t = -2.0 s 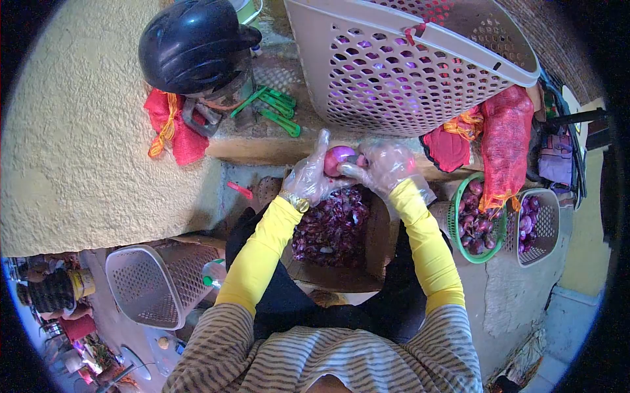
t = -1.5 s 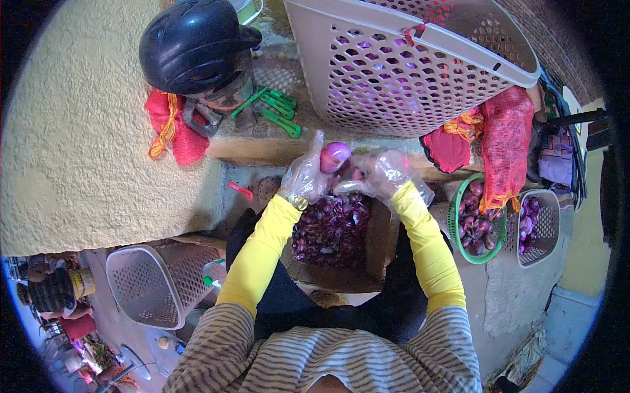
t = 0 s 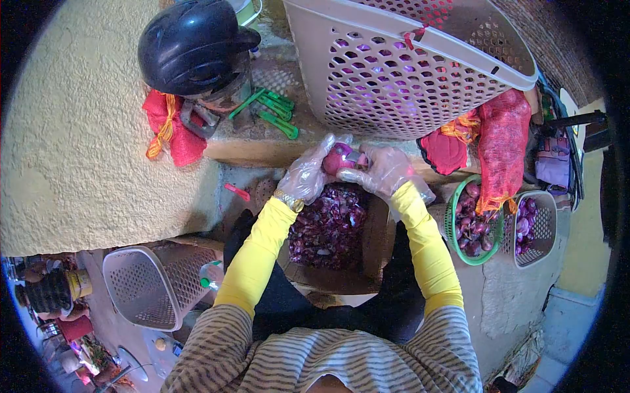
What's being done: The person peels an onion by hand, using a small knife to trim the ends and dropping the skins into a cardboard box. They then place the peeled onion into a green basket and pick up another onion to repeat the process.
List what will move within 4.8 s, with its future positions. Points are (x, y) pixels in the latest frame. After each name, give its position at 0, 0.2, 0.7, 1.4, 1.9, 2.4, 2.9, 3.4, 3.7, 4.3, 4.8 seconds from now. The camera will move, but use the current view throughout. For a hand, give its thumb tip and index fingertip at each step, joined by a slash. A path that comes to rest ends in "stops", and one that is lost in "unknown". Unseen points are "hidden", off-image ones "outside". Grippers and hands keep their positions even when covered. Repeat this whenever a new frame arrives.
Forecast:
small knife with pink handle: (361, 160) (361, 160) (361, 158) (359, 166) (361, 160) (359, 166) (350, 179) (360, 158) (357, 159) (353, 169) (359, 161)
left hand: (328, 138)/(347, 141) (327, 137)/(348, 138) (327, 136)/(346, 141) (327, 142)/(339, 144) (330, 141)/(342, 145) (331, 151)/(336, 141) (323, 143)/(334, 139) (341, 174)/(332, 137) (339, 173)/(329, 139) (333, 170)/(323, 132) (331, 167)/(322, 136)
right hand: (339, 177)/(364, 163) (339, 171)/(364, 167) (340, 176)/(366, 163) (339, 174)/(364, 173) (338, 181)/(366, 163) (338, 174)/(361, 170) (332, 194)/(353, 179) (338, 179)/(368, 161) (335, 177)/(362, 161) (335, 172)/(354, 168) (335, 182)/(363, 163)

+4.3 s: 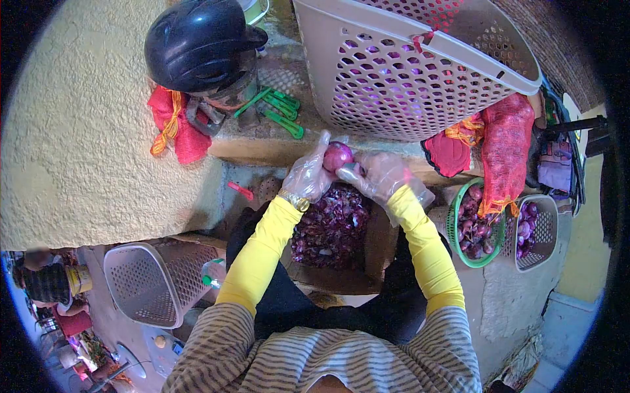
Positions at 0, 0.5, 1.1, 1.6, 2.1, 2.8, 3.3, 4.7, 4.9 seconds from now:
small knife with pink handle: (358, 169) (364, 162) (361, 168) (363, 161) (360, 168) (363, 162) (361, 169) (348, 183) (352, 177)
left hand: (338, 170)/(329, 132) (336, 167)/(328, 136) (335, 158)/(331, 140) (336, 154)/(337, 142) (341, 175)/(333, 137) (340, 169)/(333, 138) (342, 179)/(336, 136) (320, 139)/(334, 140) (335, 173)/(326, 128)
right hand: (341, 172)/(359, 169) (341, 182)/(368, 164) (339, 176)/(362, 169) (343, 174)/(367, 162) (341, 176)/(363, 169) (343, 179)/(366, 159) (341, 179)/(364, 167) (334, 193)/(354, 181) (335, 193)/(355, 176)

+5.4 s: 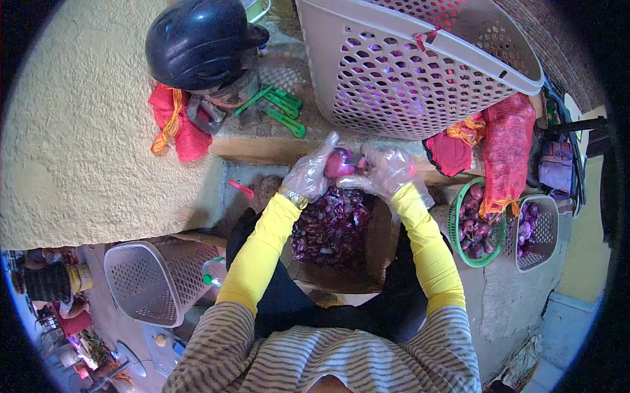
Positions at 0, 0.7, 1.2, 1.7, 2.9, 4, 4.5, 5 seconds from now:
red onion: (340, 163) (339, 162) (339, 160) (334, 159) (334, 153) (339, 159) (330, 154) (340, 161)
small knife with pink handle: (361, 163) (361, 163) (360, 168) (362, 163) (348, 186) (358, 165) (343, 188) (361, 162)
left hand: (335, 175)/(336, 132) (339, 163)/(337, 145) (337, 168)/(336, 140) (322, 135)/(340, 142) (317, 125)/(342, 138) (345, 178)/(332, 127) (337, 168)/(315, 124) (345, 173)/(332, 128)
right hand: (341, 186)/(362, 160) (340, 182)/(358, 158) (341, 177)/(363, 170) (339, 183)/(362, 164) (333, 200)/(353, 185) (340, 171)/(361, 168) (328, 201)/(350, 189) (338, 181)/(366, 163)

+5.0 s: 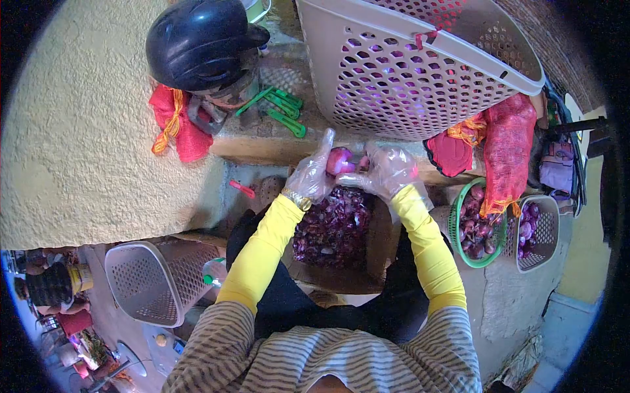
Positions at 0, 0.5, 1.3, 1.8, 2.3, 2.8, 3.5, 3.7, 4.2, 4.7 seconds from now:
red onion: (341, 161) (339, 161) (344, 156) (333, 146) (346, 158) (345, 158) (343, 156) (342, 155) (332, 150) (343, 154)
small knife with pink handle: (362, 162) (357, 168) (353, 180) (350, 182) (367, 155) (363, 160) (364, 158) (362, 161) (344, 192) (366, 156)
left hand: (346, 173)/(333, 128) (348, 179)/(334, 129) (340, 147)/(350, 142) (318, 126)/(339, 137) (352, 161)/(339, 134) (338, 134)/(355, 147) (335, 132)/(353, 147) (333, 132)/(355, 148) (312, 127)/(340, 140) (330, 130)/(353, 149)
right hand: (339, 182)/(367, 163) (337, 177)/(362, 173) (337, 193)/(361, 183) (335, 206)/(354, 183) (344, 174)/(373, 159) (341, 172)/(365, 167) (343, 172)/(369, 162) (341, 169)/(364, 166) (330, 204)/(352, 187) (346, 171)/(373, 159)

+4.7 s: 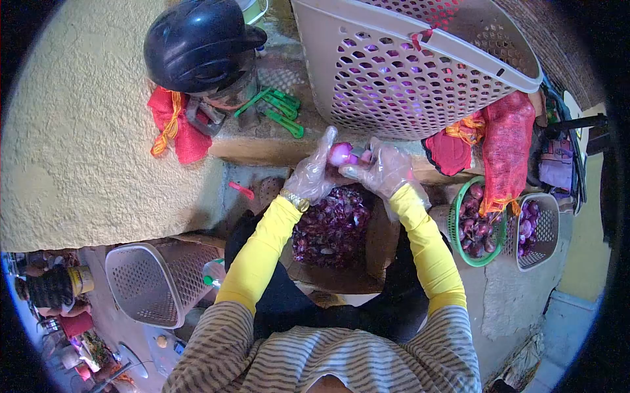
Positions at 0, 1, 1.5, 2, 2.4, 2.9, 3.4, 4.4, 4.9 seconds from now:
small knife with pink handle: (364, 156) (343, 193) (362, 156) (362, 153) (362, 154) (361, 162) (365, 154) (347, 176) (368, 156)
left hand: (327, 130)/(351, 149) (311, 130)/(333, 134) (331, 149)/(329, 133) (320, 129)/(340, 129) (322, 128)/(341, 130) (319, 126)/(340, 129) (323, 128)/(350, 129) (315, 123)/(345, 128) (342, 146)/(345, 134)
right hand: (344, 171)/(371, 159) (330, 211)/(353, 197) (336, 172)/(363, 156) (338, 167)/(362, 150) (344, 159)/(364, 154) (341, 169)/(362, 166) (343, 166)/(369, 155) (334, 191)/(351, 177) (345, 173)/(375, 156)

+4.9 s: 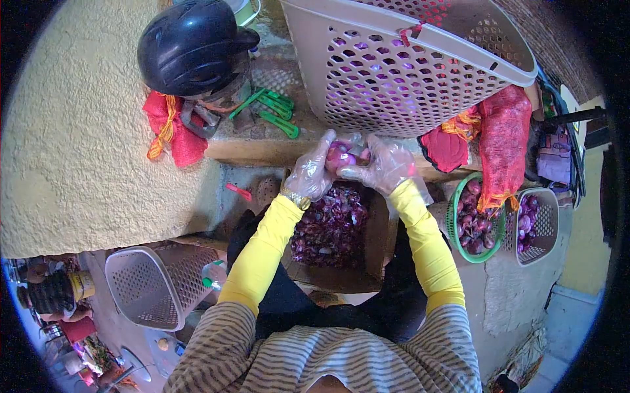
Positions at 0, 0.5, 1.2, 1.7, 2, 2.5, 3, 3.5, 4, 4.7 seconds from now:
red onion: (340, 157) (339, 157) (329, 152) (335, 157) (339, 159) (336, 159) (327, 152) (338, 161) (337, 159) (330, 154)
small knife with pink handle: (362, 154) (360, 158) (342, 186) (355, 162) (357, 160) (352, 170) (340, 195) (359, 161) (357, 166) (349, 175)
left hand: (336, 145)/(339, 133) (330, 144)/(336, 139) (315, 132)/(333, 134) (332, 158)/(330, 136) (335, 153)/(334, 136) (329, 156)/(328, 134) (329, 142)/(325, 126) (327, 135)/(346, 147) (336, 163)/(331, 132) (337, 152)/(333, 133)
right hand: (339, 172)/(369, 154) (340, 168)/(360, 157) (327, 199)/(353, 191) (332, 180)/(356, 162) (335, 174)/(362, 157) (335, 179)/(359, 174) (329, 214)/(352, 196) (337, 182)/(363, 157) (338, 172)/(358, 165) (329, 191)/(354, 177)

